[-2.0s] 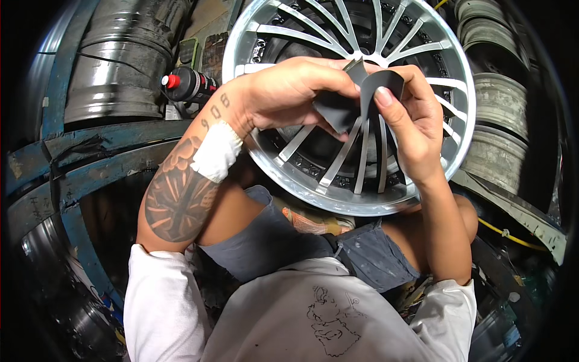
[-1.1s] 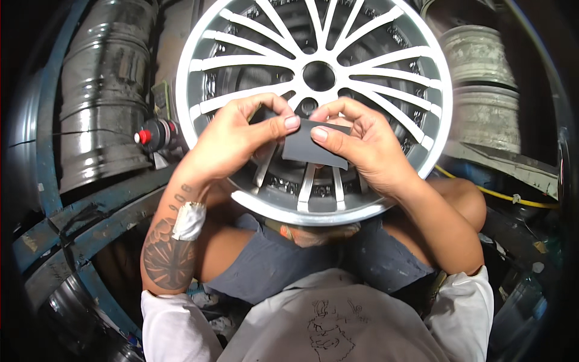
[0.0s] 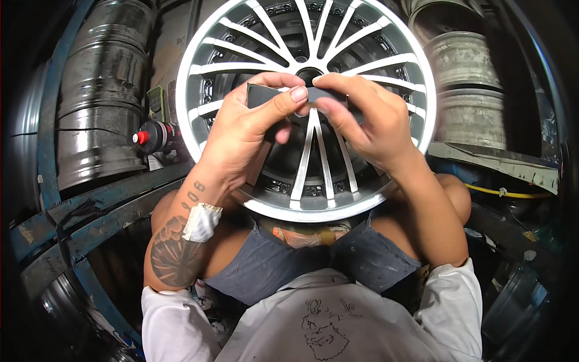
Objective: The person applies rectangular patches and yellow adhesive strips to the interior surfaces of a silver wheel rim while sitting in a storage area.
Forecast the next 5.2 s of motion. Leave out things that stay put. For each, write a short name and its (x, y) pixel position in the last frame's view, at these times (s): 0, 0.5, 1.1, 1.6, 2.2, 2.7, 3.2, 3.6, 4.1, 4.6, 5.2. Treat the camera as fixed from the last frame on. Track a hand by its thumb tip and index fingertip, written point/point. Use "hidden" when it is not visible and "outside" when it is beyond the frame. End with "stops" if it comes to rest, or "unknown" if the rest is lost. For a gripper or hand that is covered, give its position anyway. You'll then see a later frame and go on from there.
curled sandpaper sheet, grey with yellow back: (262, 96) (246, 88) (257, 86) (261, 106) (254, 109) (258, 106) (256, 108) (267, 117) (265, 123) (234, 118) (240, 117)
small folded sandpaper piece, grey with yellow back: (324, 95) (309, 112) (307, 115) (308, 133) (298, 124) (305, 109) (307, 114) (302, 105) (298, 107) (288, 105) hidden
left hand: (303, 86)/(296, 82) (316, 86)/(309, 65) (298, 90)/(295, 79) (296, 100)/(295, 91) (289, 111)/(285, 108) (301, 95)/(299, 97) (302, 100)/(300, 90) (307, 106)/(297, 90) (302, 108)/(289, 77) (279, 104)/(259, 67) (276, 123)/(271, 90)
right hand: (318, 102)/(319, 79) (316, 80)/(301, 74) (319, 80)/(307, 78) (312, 95)/(302, 98) (306, 104)/(297, 99) (313, 102)/(309, 94) (318, 107)/(315, 99) (309, 112)/(312, 105) (300, 127)/(299, 116) (288, 117)/(289, 109) (293, 114)/(282, 126)

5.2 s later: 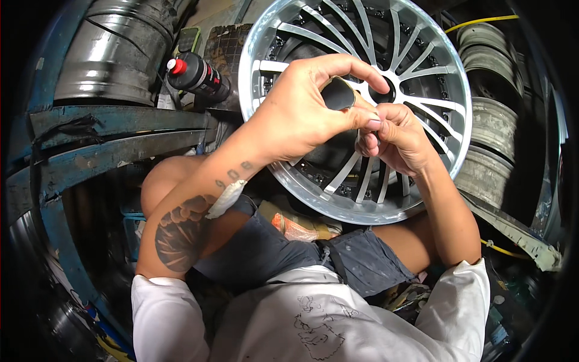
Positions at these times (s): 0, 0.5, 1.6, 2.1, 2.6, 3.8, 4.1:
curled sandpaper sheet, grey with yellow back: (337, 94) (312, 94) (248, 72) (248, 75) (243, 70) (247, 77) (252, 77)
left hand: (377, 119)/(379, 87) (358, 122)/(361, 82) (279, 75)/(279, 57) (280, 79)/(280, 60) (268, 78)/(264, 62) (268, 83)/(266, 68) (272, 85)/(271, 68)
right hand: (383, 117)/(365, 122) (374, 116)/(353, 120) (325, 177)/(326, 175) (326, 177)/(327, 175) (324, 177)/(330, 175) (322, 176)/(324, 174) (321, 175)/(324, 173)

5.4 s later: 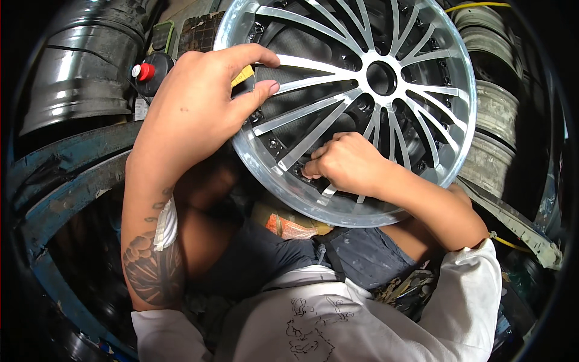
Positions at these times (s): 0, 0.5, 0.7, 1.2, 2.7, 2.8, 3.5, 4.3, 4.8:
curled sandpaper sheet, grey with yellow back: (242, 79) (241, 80) (243, 78) (243, 79) (289, 116) (288, 114) (291, 102) (279, 63) (215, 43)
small folded sandpaper piece, grey with yellow back: hidden hidden hidden hidden (338, 121) (336, 116) (339, 106) (330, 87) hidden
left hand: (268, 84)/(266, 63) (267, 84)/(266, 62) (267, 83)/(264, 62) (265, 83)/(262, 61) (336, 139)/(315, 141) (334, 138)/(315, 138) (332, 95)/(339, 74) (338, 80)/(316, 58) (270, 56)/(268, 34)
right hand: (319, 171)/(315, 171) (319, 173)/(309, 170) (321, 172)/(307, 168) (318, 175)/(309, 169) (336, 123)/(333, 89) (336, 120)/(329, 84) (339, 95)/(329, 91) (339, 90)/(332, 78) (321, 166)/(321, 166)

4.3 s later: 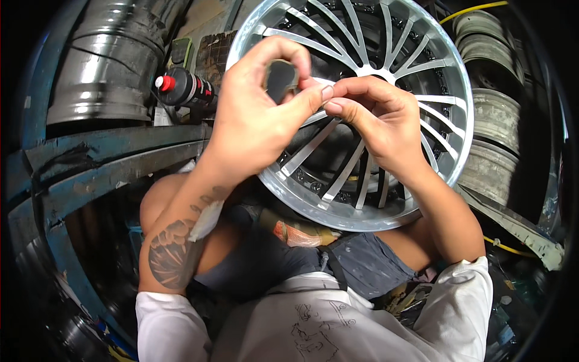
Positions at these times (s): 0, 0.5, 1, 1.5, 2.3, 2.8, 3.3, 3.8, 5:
curled sandpaper sheet, grey with yellow back: (280, 80) (229, 62) (250, 72) (250, 66) (267, 80) (270, 75) (262, 73) (265, 73) (274, 82)
left hand: (329, 93)/(310, 75) (275, 74)/(274, 55) (275, 85)/(272, 69) (272, 79)/(268, 66) (285, 87)/(283, 73) (290, 86)/(285, 71) (284, 83)/(280, 69) (283, 84)/(277, 70) (293, 90)/(288, 76)
right hand: (333, 102)/(327, 92) (325, 175)/(325, 175) (331, 182)/(318, 179) (324, 181)/(320, 180) (327, 180)/(319, 176) (324, 181)/(320, 180) (320, 183)/(319, 180) (327, 184)/(320, 182) (328, 184)/(323, 180)

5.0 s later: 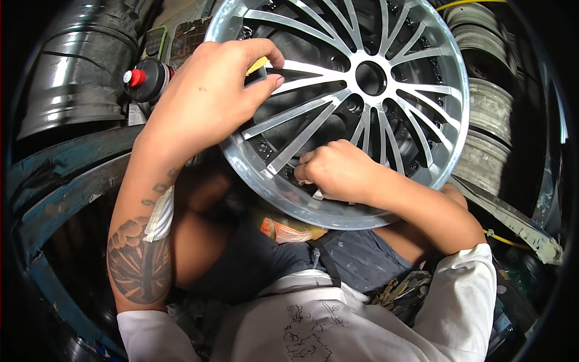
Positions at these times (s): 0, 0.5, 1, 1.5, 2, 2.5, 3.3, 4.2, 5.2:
curled sandpaper sheet, grey with yellow back: (257, 69) (259, 64) (287, 95) (286, 92) (246, 66) (265, 64) (270, 64) (264, 69) (286, 71)
small folded sandpaper piece, grey with yellow back: hidden hidden (339, 96) (343, 112) (299, 174) (299, 177) hidden hidden (349, 103)
left hand: (279, 78)/(272, 62) (273, 63)/(275, 53) (335, 103)/(327, 93) (329, 97)/(328, 88) (273, 65)/(271, 54) (282, 64)/(279, 56) (284, 64)/(280, 58) (287, 70)/(282, 64) (334, 76)/(314, 93)
right hand: (317, 178)/(311, 175) (314, 175)/(311, 171) (342, 98)/(332, 85) (344, 101)/(328, 83) (316, 175)/(314, 171) (312, 178)/(307, 175) (313, 176)/(307, 175) (310, 178)/(305, 175) (374, 100)/(354, 66)

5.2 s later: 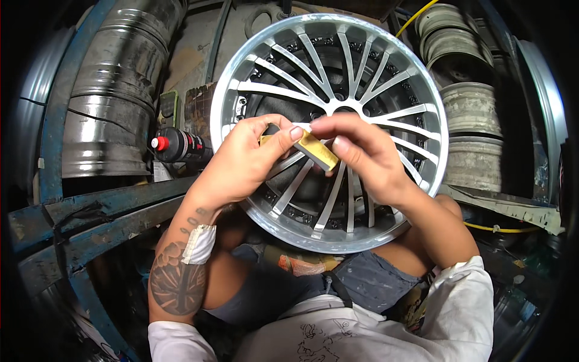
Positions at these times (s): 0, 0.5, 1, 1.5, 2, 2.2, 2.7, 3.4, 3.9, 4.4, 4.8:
curled sandpaper sheet, grey with yellow back: (269, 136) (273, 135) (272, 130) (229, 139) (251, 136) (255, 137) (262, 138) (265, 144) (265, 143) (270, 140) (271, 140)
small folded sandpaper piece, grey with yellow back: (317, 151) (327, 134) (324, 152) hidden hidden hidden hidden hidden hidden hidden hidden
left hand: (303, 133)/(293, 148) (307, 120)/(314, 111) (311, 149)/(311, 140) (258, 145)/(258, 121) (270, 143)/(272, 123) (273, 143)/(275, 123) (273, 147)/(278, 127) (275, 156)/(278, 132) (275, 152)/(278, 129) (281, 152)/(282, 129) (282, 151)/(283, 127)
right hand: (332, 145)/(314, 123) (323, 137)/(316, 138) (321, 151)/(310, 147) (314, 211)/(312, 210) (316, 215)/(314, 215) (319, 215)/(312, 216) (318, 218)/(313, 217) (315, 218)/(316, 216) (316, 211)/(309, 210) (314, 218)/(313, 214) (314, 216)/(317, 214)

